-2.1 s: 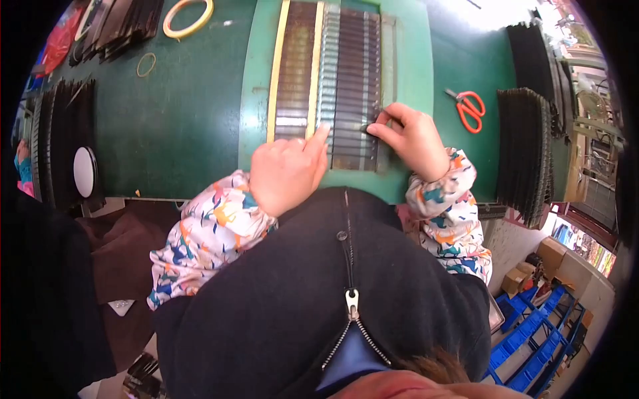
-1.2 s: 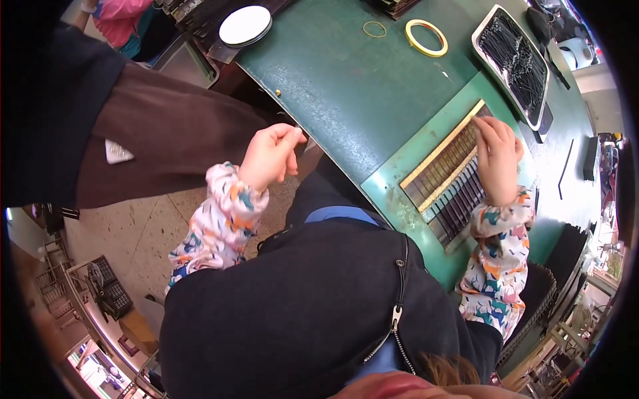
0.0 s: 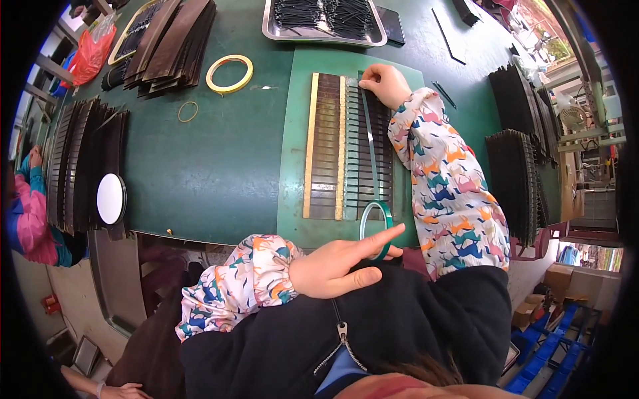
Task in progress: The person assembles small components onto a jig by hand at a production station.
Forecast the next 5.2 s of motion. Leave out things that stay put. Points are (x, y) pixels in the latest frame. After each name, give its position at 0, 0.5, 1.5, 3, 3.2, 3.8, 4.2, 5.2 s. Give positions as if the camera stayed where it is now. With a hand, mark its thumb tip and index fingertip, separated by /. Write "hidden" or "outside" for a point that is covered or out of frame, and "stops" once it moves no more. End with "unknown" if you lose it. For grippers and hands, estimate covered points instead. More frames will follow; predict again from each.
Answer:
green tape roll: (376, 230) (376, 231) (375, 226) (373, 222) (372, 260) (371, 257) (370, 256) (355, 256)
red-handled scissors: (460, 158) (460, 158) (460, 158) (460, 158) (460, 158) (460, 158) (460, 158) (434, 187)
left hand: (379, 275)/(396, 222) (382, 272)/(402, 224) (383, 260)/(405, 218) (387, 260)/(405, 241) (383, 301)/(399, 292) (381, 290)/(399, 281) (378, 280)/(398, 275) (342, 223)/(363, 230)
right hand: (360, 84)/(364, 80) (382, 104)/(369, 91) (374, 125)/(362, 114) (369, 170)/(364, 156) (378, 171)/(362, 155) (371, 190)/(366, 176) (369, 206)/(363, 190) (440, 192)/(431, 174)

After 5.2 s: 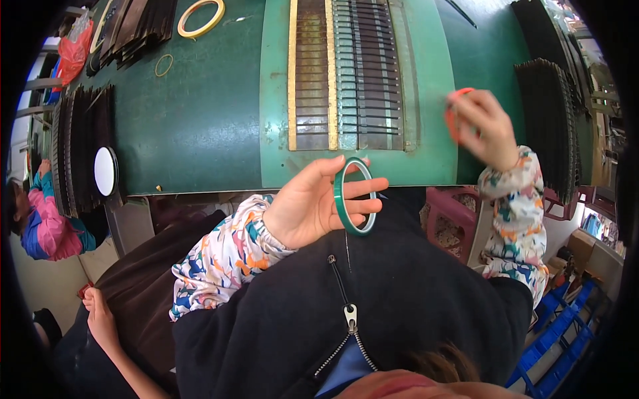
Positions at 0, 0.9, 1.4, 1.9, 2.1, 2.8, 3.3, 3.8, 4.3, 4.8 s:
green tape roll: (355, 197) (330, 158) (328, 154) (357, 153) (374, 144) (407, 190) (406, 189) (408, 187) (409, 180) (413, 178)
red-handled scissors: (456, 112) (474, 100) stops
left hand: (337, 155)/(366, 163) (353, 181)/(362, 168) (358, 167)/(361, 154) (371, 163)/(363, 147) (381, 161)/(372, 116) (404, 248)/(437, 187) (406, 246)/(441, 186) (414, 243)/(449, 188) (420, 233)/(451, 180) (425, 224)/(453, 175)
right hand: (465, 121)/(452, 97) (392, 135)/(388, 126) (393, 136)/(387, 123) (393, 140)/(388, 126) (394, 95)/(391, 91) (383, 1)/outside (396, 19)/(380, 5) (408, 32)/(385, 19) (407, 48)/(384, 31) (399, 64)/(391, 52)

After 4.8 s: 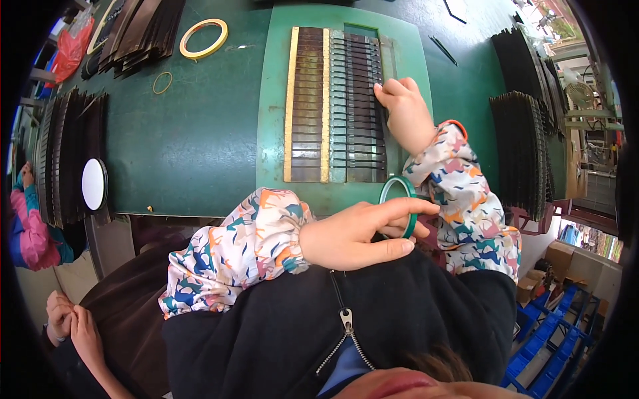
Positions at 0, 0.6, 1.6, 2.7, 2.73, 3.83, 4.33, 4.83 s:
green tape roll: (398, 207) (397, 206) (392, 239) (370, 232) (369, 231) (183, 253) (189, 245) hidden
red-handled scissors: (456, 127) (456, 127) (456, 127) (451, 146) (448, 145) (455, 126) stops
brown strip with taped black pins: (364, 106) (364, 106) (364, 106) (364, 106) (364, 106) (364, 106) (377, 110) (451, 118)
left hand: (410, 246)/(432, 204) (408, 243)/(430, 211) (393, 295)/(413, 275) (360, 196)/(382, 203) (358, 194)/(382, 202) (148, 231)/(170, 216) (173, 214)/(183, 221) (154, 153)/(142, 163)
right hand: (384, 101)/(377, 90) (385, 121)/(378, 107) (386, 155)/(381, 139) (458, 151)/(451, 131) (456, 152)/(448, 133) (398, 171)/(372, 161) (353, 35)/(358, 31) (519, 65)/(509, 62)

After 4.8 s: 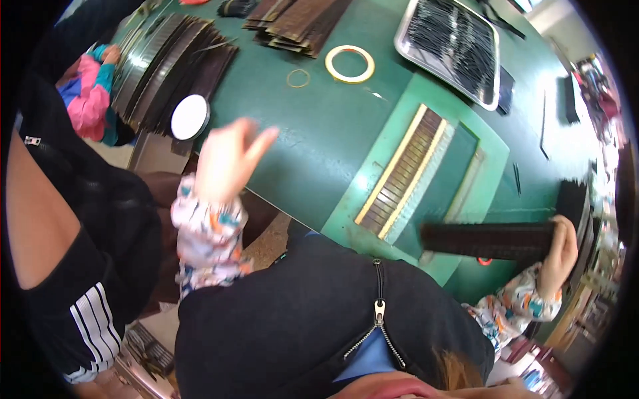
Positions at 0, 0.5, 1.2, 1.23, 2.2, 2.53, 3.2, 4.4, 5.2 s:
brown strip with taped black pins: (489, 241) (538, 322) (547, 288) (551, 288) hidden hidden hidden hidden hidden
brown strip with tape stripe: hidden hidden hidden hidden (384, 81) (451, 137) (467, 179) (437, 195) (437, 195)
brown strip with tape stripe: hidden hidden hidden hidden (367, 57) (360, 85) (351, 52) (350, 58) (350, 58)
bunch of black pins: hidden hidden hidden hidden hidden hidden hidden (464, 80) (525, 163)
left hand: (267, 137)/(249, 134) outside outside outside (353, 88)/(340, 61) (369, 98)/(351, 65) (364, 84)/(340, 48) (415, 129)/(416, 125) (411, 127)/(413, 124)
right hand: (559, 230)/(555, 223) (513, 369)/(516, 361) (529, 319)/(530, 314) (531, 303)/(531, 296) (396, 81)/(390, 70) (451, 146)/(463, 133) (480, 202)/(502, 186) (465, 96)/(467, 84) (511, 146)/(505, 144)

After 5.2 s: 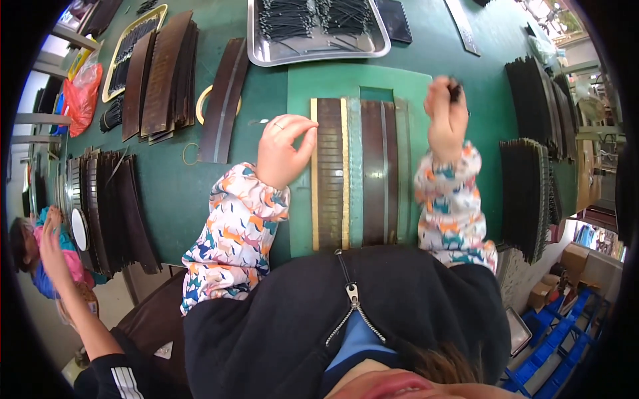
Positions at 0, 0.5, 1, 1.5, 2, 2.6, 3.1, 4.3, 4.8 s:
bunch of black pins: (453, 92) (419, 94) (394, 122) (384, 106) (388, 106) (387, 111) (393, 111) (387, 117) (381, 120)
left hand: (314, 130)/(314, 126) (374, 125)/(375, 99) (377, 122)/(377, 126) (354, 136)/(354, 126) (348, 136)/(351, 119) (358, 129)/(358, 119) (349, 132)/(346, 130) (350, 144)/(352, 130) (353, 149)/(353, 138)
right hand: (429, 84)/(421, 84) (414, 102)/(407, 106) (390, 129)/(385, 130) (382, 112)/(390, 112) (382, 111)/(392, 114) (388, 117)/(391, 118) (386, 117)/(391, 121) (390, 120)/(395, 124) (373, 126)/(381, 126)

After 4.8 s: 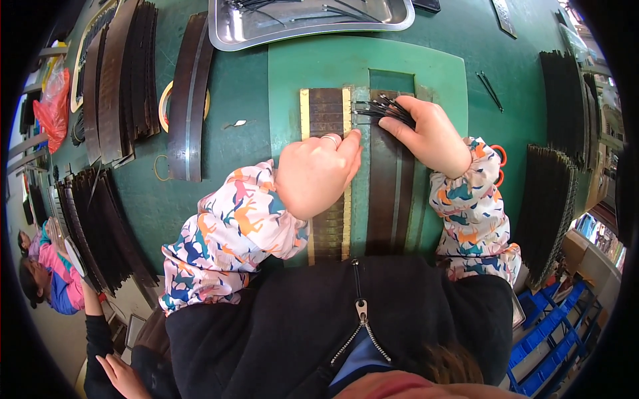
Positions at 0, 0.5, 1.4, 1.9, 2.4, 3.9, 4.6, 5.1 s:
bunch of black pins: (393, 112) (392, 111) (407, 109) (396, 123) (391, 121) (383, 116) (405, 113) (420, 147)
left hand: (355, 150)/(356, 136) (356, 151)/(356, 136) (352, 147)/(354, 123) (355, 160)/(355, 145) (355, 157)/(356, 137) (355, 157)/(358, 137) (357, 155)/(358, 135) (383, 160)/(381, 157)
right hand: (383, 121)/(393, 118) (385, 121)/(392, 115) (408, 117)/(421, 118) (393, 136)/(393, 146) (391, 135)/(393, 144) (376, 128)/(381, 126) (409, 124)/(422, 123) (412, 159)/(419, 160)

